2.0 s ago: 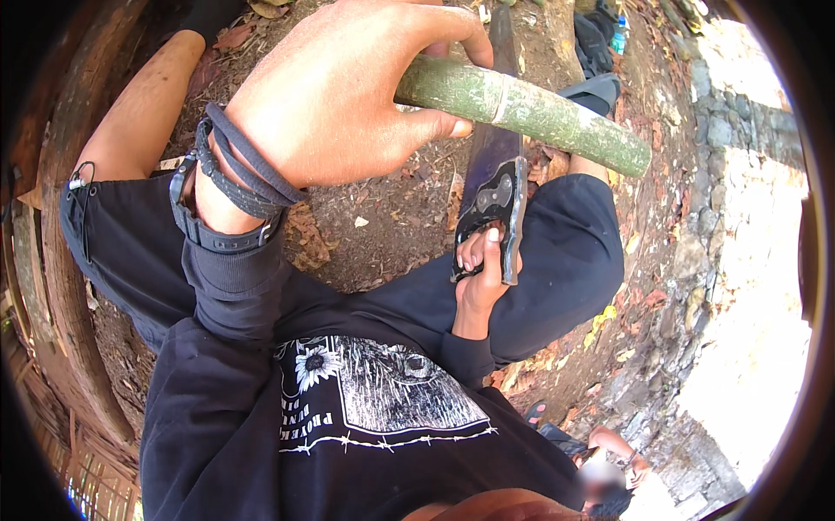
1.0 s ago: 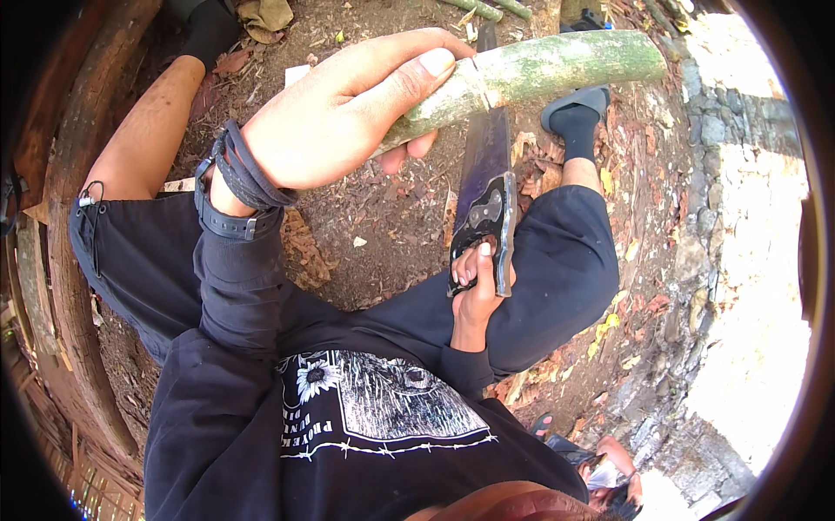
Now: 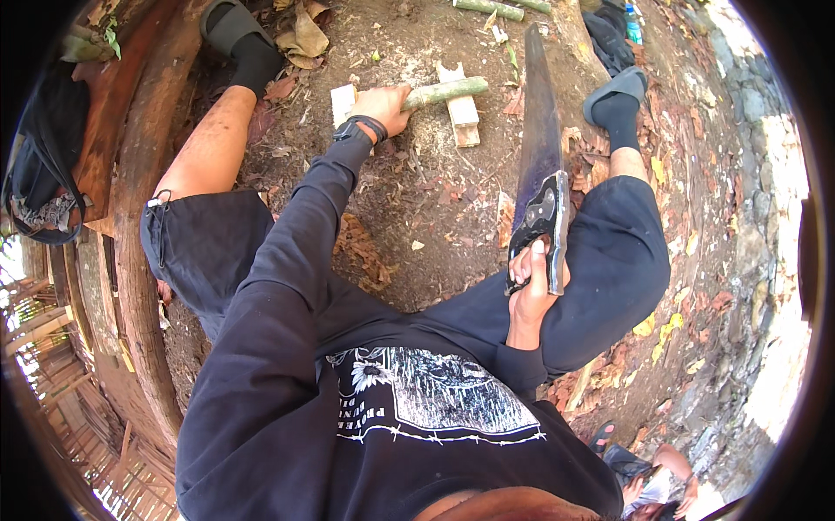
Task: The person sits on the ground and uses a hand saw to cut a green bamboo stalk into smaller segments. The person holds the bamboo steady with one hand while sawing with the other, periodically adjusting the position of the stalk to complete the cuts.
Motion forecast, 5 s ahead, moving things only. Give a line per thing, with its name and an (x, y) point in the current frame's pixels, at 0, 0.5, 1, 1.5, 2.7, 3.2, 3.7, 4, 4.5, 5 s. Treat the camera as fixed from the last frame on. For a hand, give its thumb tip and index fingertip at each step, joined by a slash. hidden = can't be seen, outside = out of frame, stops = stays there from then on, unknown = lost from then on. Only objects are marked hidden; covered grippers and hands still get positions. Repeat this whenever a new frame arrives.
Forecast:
green bamboo stalk: (424, 95) (427, 92) (424, 94) (424, 91) (425, 103) (424, 92) (427, 94) (423, 84) (432, 115) (417, 84)
hand saw with black handle: (541, 167) (455, 142) (447, 140) (463, 197) (437, 129) (461, 180) (454, 169) (456, 180) (444, 146) (451, 181)
left hand: (418, 111)/(406, 97) (412, 107)/(397, 103) (416, 106)/(399, 102) (413, 103)/(398, 98) (413, 113)/(404, 109) (412, 109)/(400, 102) (414, 105)/(400, 99) (411, 100)/(397, 94) (414, 119)/(407, 115) (410, 98)/(397, 94)
right hand: (539, 243)/(535, 252) (465, 214)/(464, 220) (455, 210)/(458, 217) (468, 277)/(471, 279) (437, 197)/(442, 205) (466, 254)/(466, 258) (459, 240)/(461, 245) (456, 248)/(459, 244) (441, 216)/(446, 221) (455, 250)/(459, 252)

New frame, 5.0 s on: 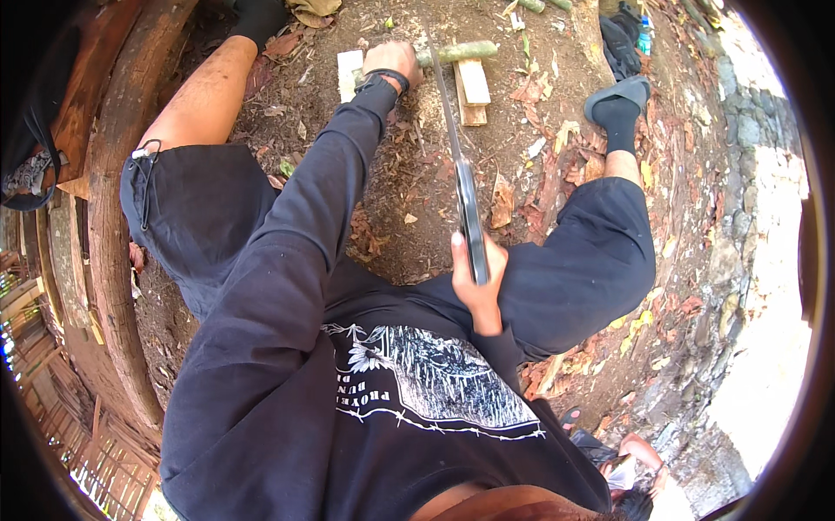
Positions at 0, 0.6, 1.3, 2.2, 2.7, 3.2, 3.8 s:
green bamboo stalk: (429, 57) (437, 77) (437, 80) (433, 75) stops
hand saw with black handle: (459, 159) (455, 105) (456, 119) (442, 112) (444, 104) (472, 97) (491, 101)
left hand: (418, 70)/(404, 65) (419, 80)/(412, 78) (423, 81)/(412, 76) (425, 89)/(408, 77) (428, 86)/(412, 68) (359, 87)/(328, 78) (369, 107)/(338, 72)
right hand: (457, 228)/(459, 231) (449, 175)/(450, 184) (451, 184)/(453, 191) (442, 184)/(446, 193) (443, 174)/(445, 175) (464, 169)/(465, 177) (478, 174)/(479, 183)

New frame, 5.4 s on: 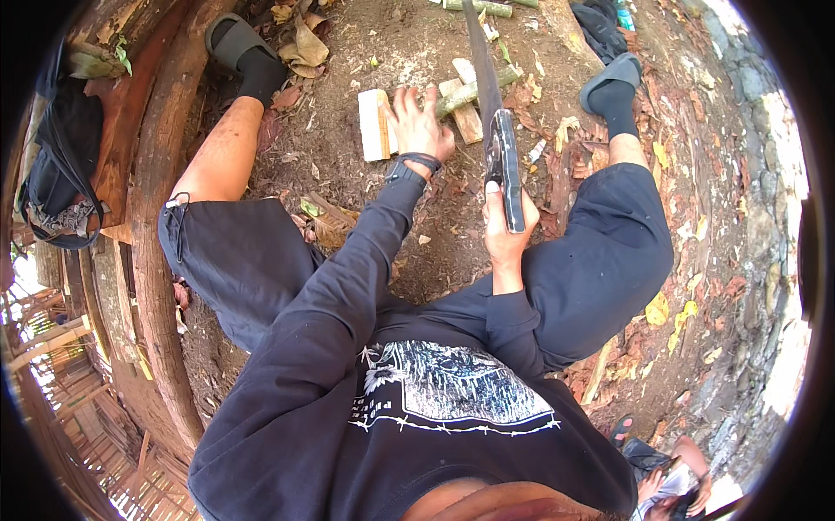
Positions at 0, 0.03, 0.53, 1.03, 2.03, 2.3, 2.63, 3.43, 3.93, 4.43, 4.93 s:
green bamboo stalk: (457, 99) (457, 99) (342, 94) (371, 92) (399, 102) (376, 76) (412, 121) (405, 99) (476, 48) (455, 63) (439, 97)
hand saw with black handle: (496, 115) (496, 114) (521, 116) (516, 116) (510, 119) (511, 121) (511, 120) (510, 119) (592, 129) (597, 141) (537, 123)
pale split wood block: (374, 125) (374, 125) (377, 126) (389, 114) (379, 108) (368, 83) (396, 128) (390, 105) (404, 136) stops
notched split wood piece: (467, 74) (467, 74) (467, 74) (467, 74) (467, 74) (467, 74) (467, 74) (467, 74) (495, 107) (485, 114) (474, 116)
left hand: (438, 129)/(424, 89) (443, 126)/(431, 89) (371, 117)/(339, 120) (398, 129)/(358, 123) (397, 133)/(372, 118) (379, 112)/(355, 98) (395, 155)/(378, 138) (404, 134)/(375, 122) (480, 78)/(454, 71) (471, 101)/(446, 93) (436, 122)/(406, 108)
right hand: (487, 187)/(487, 194) (490, 187)/(490, 195) (508, 189)/(506, 196) (502, 188)/(501, 195) (500, 189)/(500, 195) (502, 190)/(501, 196) (500, 188)/(499, 193) (501, 189)/(501, 198) (567, 199)/(567, 199) (569, 204)/(568, 208) (523, 199)/(522, 207)

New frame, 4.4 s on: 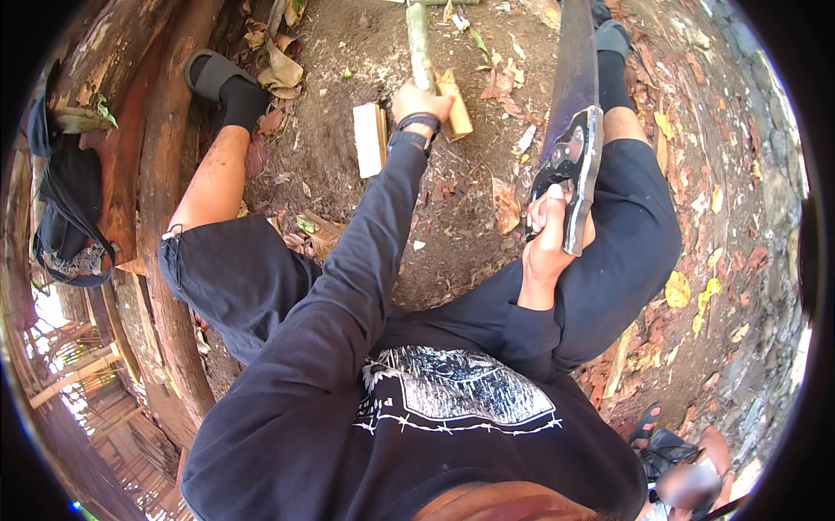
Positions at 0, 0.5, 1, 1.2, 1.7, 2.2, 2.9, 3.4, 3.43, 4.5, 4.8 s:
green bamboo stalk: (420, 59) (409, 96) (436, 89) (402, 81) (420, 90) (437, 83) (404, 75) (413, 103) (410, 102) (416, 103) (408, 100)
hand saw with black handle: (574, 115) (505, 106) (498, 101) (519, 103) (509, 105) (513, 106) (495, 105) (430, 130) (428, 131) (434, 144) (432, 144)
flat split wood piece: (441, 117) (428, 122) (414, 96) (422, 105) (431, 110) (446, 103) (449, 113) stops
left hand: (446, 95)/(420, 90) (411, 122)/(381, 113) (442, 127)/(413, 121) (425, 116)/(403, 113) (435, 120)/(416, 117) (465, 118)/(426, 115) (411, 101)/(386, 92) (414, 116)/(397, 106) (413, 114)/(397, 106) (404, 114)/(394, 111) (407, 111)/(395, 93)
right hand: (552, 191)/(553, 195) (503, 192)/(504, 200) (502, 189)/(504, 197) (515, 188)/(516, 199) (508, 189)/(510, 199) (510, 189)/(512, 198) (496, 192)/(499, 203) (448, 204)/(452, 201) (446, 204)/(449, 198) (452, 213)/(458, 223) (453, 214)/(463, 224)

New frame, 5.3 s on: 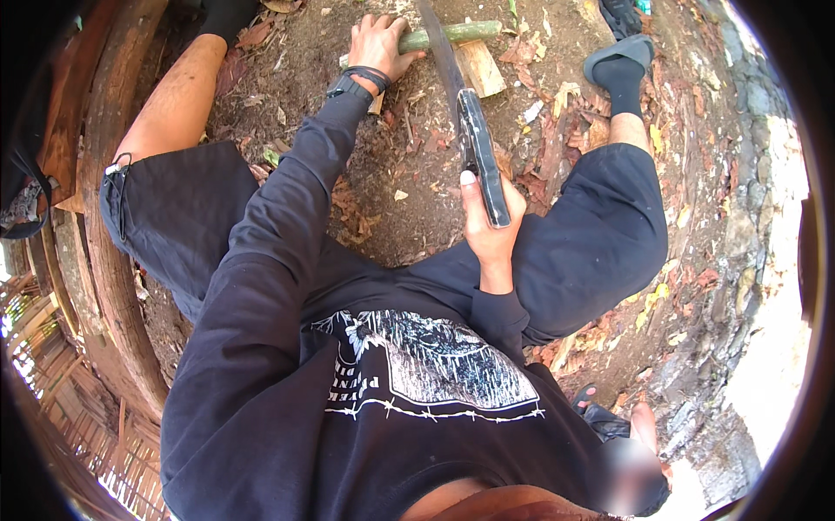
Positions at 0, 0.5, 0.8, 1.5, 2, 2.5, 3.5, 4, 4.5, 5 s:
green bamboo stalk: (423, 40) (432, 46) (432, 47) (426, 42) (432, 66) (428, 46) (424, 45) stops
hand saw with black handle: (462, 96) (474, 143) (461, 80) (475, 152) (450, 112) (455, 83) (460, 99) (460, 103) (469, 153) (452, 112)
left hand: (421, 51)/(409, 26) (406, 59)/(396, 47) (405, 57)/(404, 45) (402, 56)/(397, 46) (401, 58)/(406, 47) (410, 55)/(398, 39) (415, 53)/(415, 28) (412, 58)/(406, 43) (402, 55)/(401, 39) (402, 61)/(398, 47)
right hand: (465, 178)/(467, 186) (473, 227)/(476, 229) (462, 158)/(465, 169) (480, 233)/(480, 230) (443, 186)/(447, 198) (458, 163)/(459, 166) (462, 177)/(465, 188) (464, 183)/(466, 190) (467, 227)/(470, 226) (455, 193)/(456, 192)

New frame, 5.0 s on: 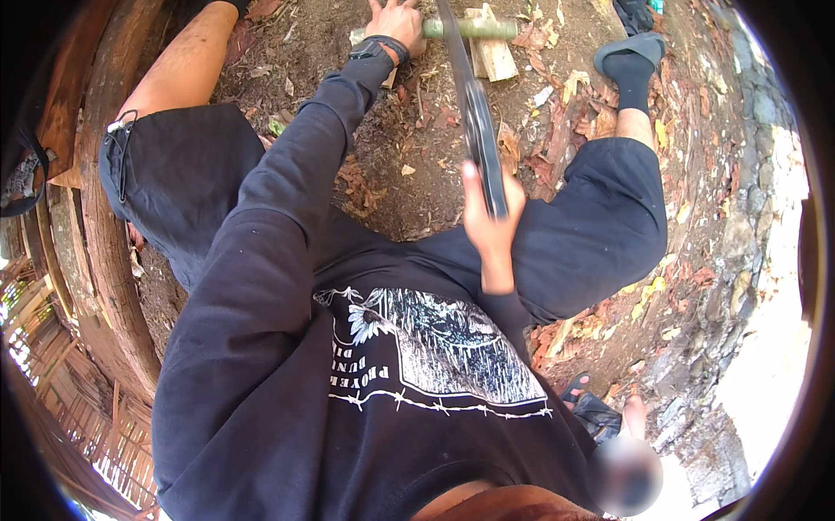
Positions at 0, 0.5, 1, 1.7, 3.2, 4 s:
green bamboo stalk: (434, 29) (441, 16) (432, 27) (444, 13) (469, 1) (453, 60)
hand saw with black handle: (468, 89) (470, 69) (460, 53) (487, 79) (558, 65) (571, 59)
left hand: (416, 38)/(413, 25) (421, 32)/(421, 15) (413, 33)/(411, 16) (423, 24)/(424, 8) (445, 17)/outside (423, 61)/(430, 45)
right hand: (467, 168)/(467, 167) (469, 156)/(472, 169) (454, 131)/(455, 135) (487, 157)/(489, 169) (524, 128)/(542, 115) (470, 81)/(476, 69)

